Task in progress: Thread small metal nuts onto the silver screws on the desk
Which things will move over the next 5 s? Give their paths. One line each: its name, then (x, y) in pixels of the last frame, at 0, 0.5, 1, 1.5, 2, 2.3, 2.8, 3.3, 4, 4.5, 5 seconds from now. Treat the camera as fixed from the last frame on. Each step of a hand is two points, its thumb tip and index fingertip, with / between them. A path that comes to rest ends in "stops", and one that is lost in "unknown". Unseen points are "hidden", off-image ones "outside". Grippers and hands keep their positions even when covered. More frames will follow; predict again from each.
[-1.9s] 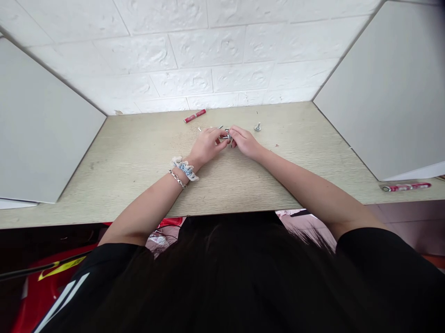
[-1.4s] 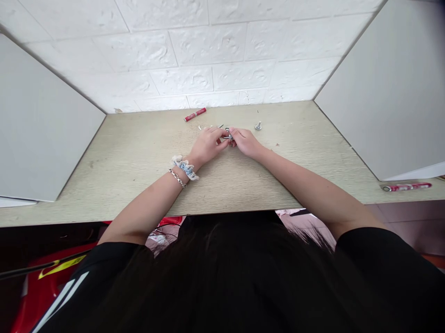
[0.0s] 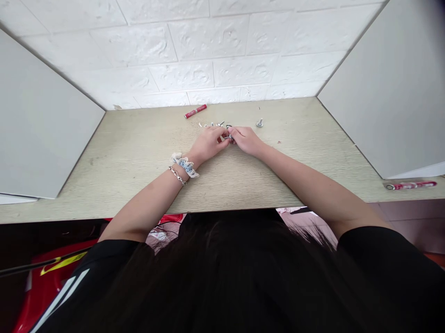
left hand: (229, 139)/(229, 140) (229, 139)/(229, 140) (227, 138)/(228, 138) (225, 134)/(226, 133) (226, 133)/(228, 128) (227, 135)/(230, 127) (227, 136)/(232, 131) stops
right hand: (225, 125)/(228, 141) (225, 125)/(229, 140) (225, 129)/(229, 137) (226, 133)/(223, 134) (224, 127)/(229, 138) (225, 125)/(230, 139) (224, 127)/(229, 140) (225, 125)/(230, 142) (226, 125)/(226, 140) stops

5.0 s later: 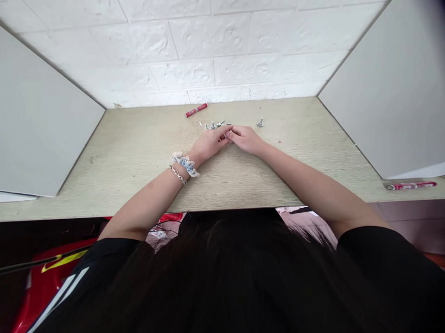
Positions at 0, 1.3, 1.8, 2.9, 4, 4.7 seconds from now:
left hand: (228, 140)/(234, 129) (227, 140)/(234, 128) (227, 141)/(233, 128) (228, 141)/(233, 127) (228, 143)/(233, 133) (227, 143)/(232, 139)

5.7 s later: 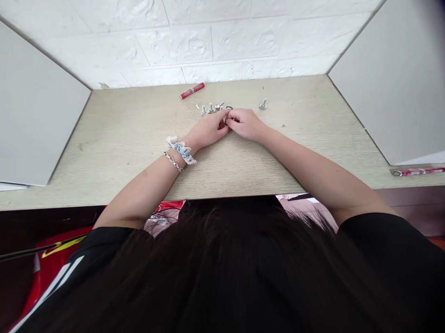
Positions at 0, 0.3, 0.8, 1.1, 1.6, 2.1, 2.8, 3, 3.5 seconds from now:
left hand: (227, 128)/(232, 122) (227, 127)/(232, 122) (227, 127)/(233, 122) (227, 127)/(232, 122) (223, 124)/(230, 121) (225, 119)/(228, 123) stops
right hand: (226, 121)/(226, 128) (227, 121)/(227, 128) (227, 121)/(227, 127) (229, 122)/(228, 127) (229, 126)/(222, 123) (228, 123)/(222, 121) stops

